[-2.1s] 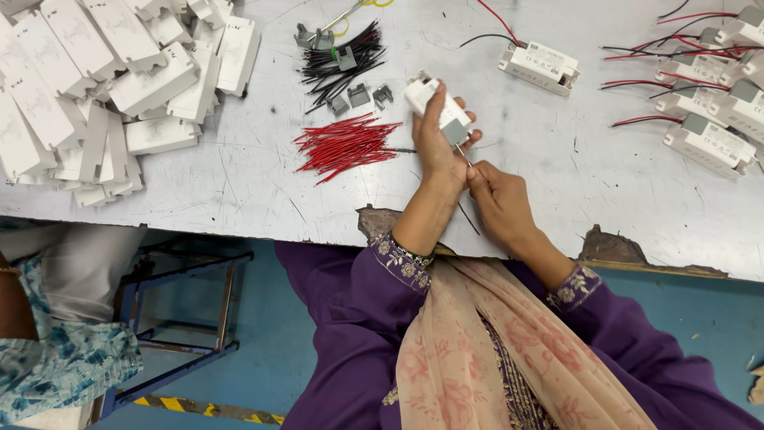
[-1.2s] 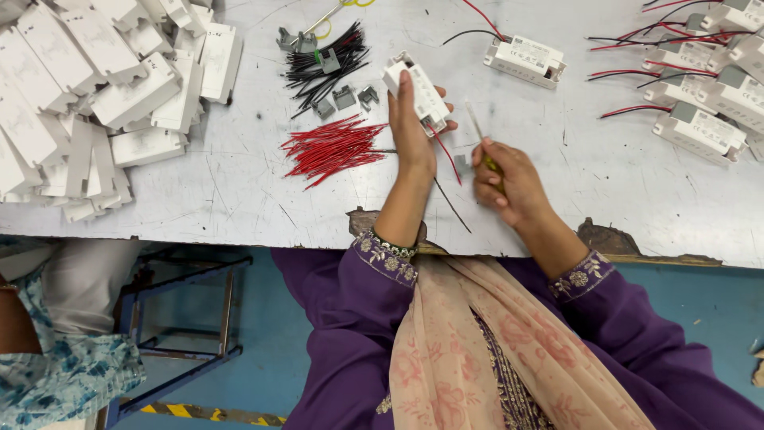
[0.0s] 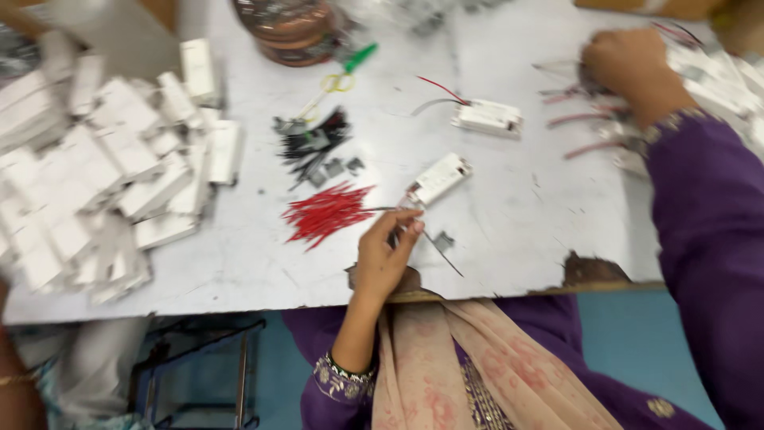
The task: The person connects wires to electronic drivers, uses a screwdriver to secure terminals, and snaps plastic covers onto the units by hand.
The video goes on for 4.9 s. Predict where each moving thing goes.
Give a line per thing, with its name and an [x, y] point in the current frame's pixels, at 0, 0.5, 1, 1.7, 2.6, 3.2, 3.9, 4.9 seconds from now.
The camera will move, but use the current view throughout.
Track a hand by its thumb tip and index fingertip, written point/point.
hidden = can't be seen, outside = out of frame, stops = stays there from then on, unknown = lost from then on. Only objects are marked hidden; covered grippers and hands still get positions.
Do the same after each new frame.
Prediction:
white LED driver: [438, 179] [438, 179] [424, 197] [438, 209] stops
yellow-handled screwdriver: [543, 163] [510, 166] [455, 184] [535, 165] [467, 188] [464, 199] [469, 218] [527, 158]
short black wire: hidden [460, 211] [429, 213] [411, 215] [418, 211] [420, 210] [426, 217] hidden
left hand: [422, 225]/[419, 213] [441, 219]/[434, 195] [425, 224]/[420, 219] [410, 221]/[408, 216] [416, 216]/[413, 211] [416, 218]/[413, 212] [415, 228]/[419, 223] [366, 220]/[408, 203]
right hand: [596, 65]/[593, 62] [485, 182]/[483, 178] [441, 186]/[439, 171] [523, 173]/[549, 153] [456, 186]/[474, 162] [451, 193]/[462, 177] [456, 208]/[468, 201] [418, 256]/[412, 239]

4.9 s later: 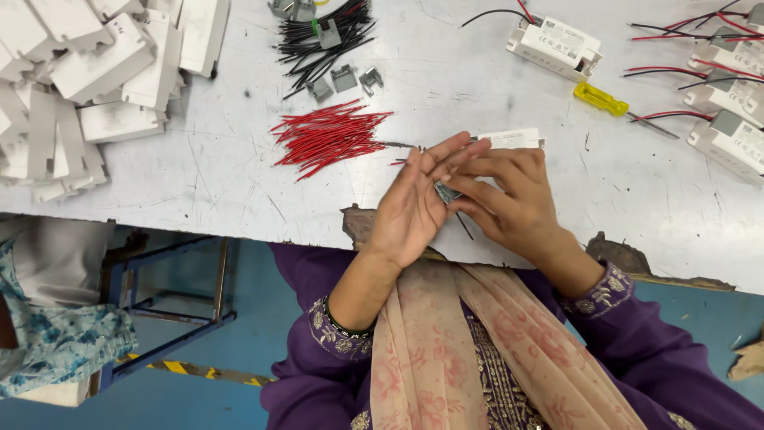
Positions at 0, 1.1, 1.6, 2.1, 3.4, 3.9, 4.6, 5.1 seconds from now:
white LED driver: [509, 142] [497, 144] [486, 141] [491, 143] [495, 141] [496, 139] [718, 156] [726, 149]
grey plastic terminal cover: hidden [483, 146] [479, 132] [482, 139] [484, 148] hidden hidden [708, 128]
left hand: [408, 147]/[462, 133] [468, 169]/[474, 161] [450, 143]/[448, 136] [455, 143]/[449, 141] [477, 152]/[473, 129] [476, 145]/[473, 129] [490, 142]/[477, 109] [468, 173]/[467, 136]
right hand: [458, 201]/[459, 180] [486, 166]/[492, 133] [481, 146]/[474, 119] [478, 149]/[476, 130] [469, 158]/[487, 128] [469, 145]/[490, 126] [683, 144]/[696, 139] [597, 62]/[627, 18]

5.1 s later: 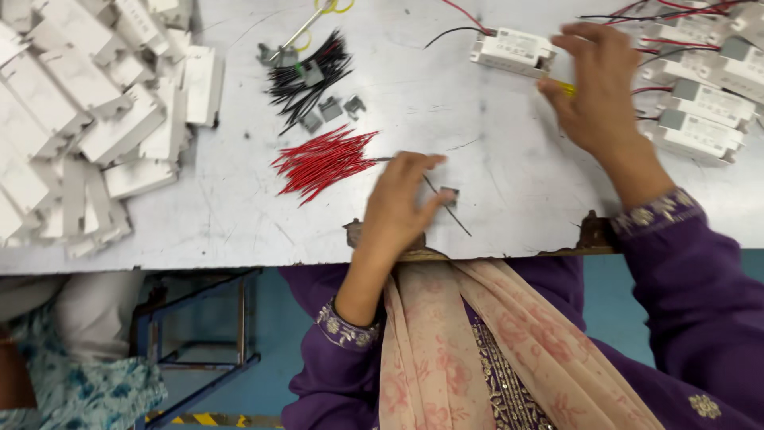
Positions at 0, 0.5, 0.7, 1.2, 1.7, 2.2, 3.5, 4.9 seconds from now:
white LED driver: [513, 51] [499, 166] [489, 175] [489, 175] [473, 191] [466, 188] [495, 182] [489, 146]
grey plastic terminal cover: [449, 196] [469, 184] [491, 193] [506, 140] [479, 177] [474, 182] [509, 149] [485, 144]
left hand: [445, 193]/[440, 161] [463, 204]/[458, 175] [478, 205]/[477, 176] [463, 154]/[467, 151] [447, 191]/[445, 186] [445, 192]/[444, 189] [468, 187]/[462, 177] [477, 167]/[469, 151]
right hand: [549, 86]/[565, 48] [500, 180]/[499, 148] [494, 203]/[493, 173] [506, 146]/[503, 130] [472, 186]/[467, 164] [463, 192]/[458, 170] [501, 159]/[500, 141] [497, 138]/[497, 135]

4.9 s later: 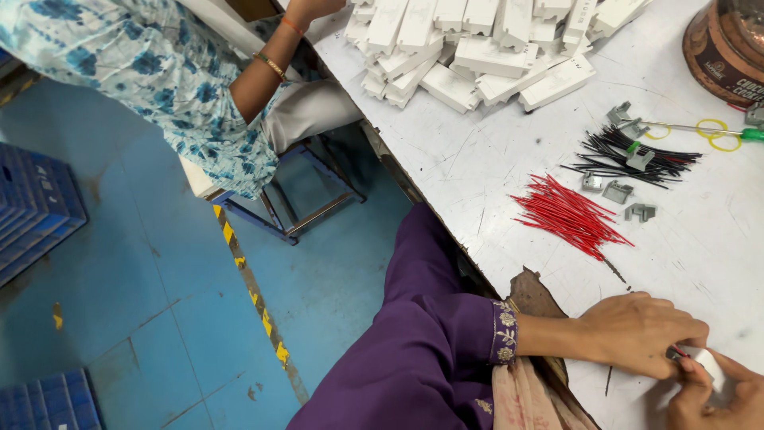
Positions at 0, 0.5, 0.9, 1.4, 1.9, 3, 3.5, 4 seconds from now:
white LED driver: [704, 368] [711, 372] [691, 395] [677, 373] [703, 350] outside stops
grey plastic terminal cover: [678, 355] [693, 363] [689, 354] [684, 342] [678, 328] hidden hidden hidden
left hand: [672, 366]/[683, 349] [687, 376]/[691, 348] [662, 390]/[676, 375] [660, 366]/[669, 353] [671, 333]/[672, 312] [696, 362]/[709, 353] [600, 44]/outside [588, 11]/outside
right hand: [697, 366]/[695, 364] [690, 371]/[716, 365] [666, 389]/[687, 378] [660, 366]/[678, 363] [678, 364]/[733, 350] [661, 393]/[687, 377] [635, 363]/[640, 353] [633, 365]/[633, 357]

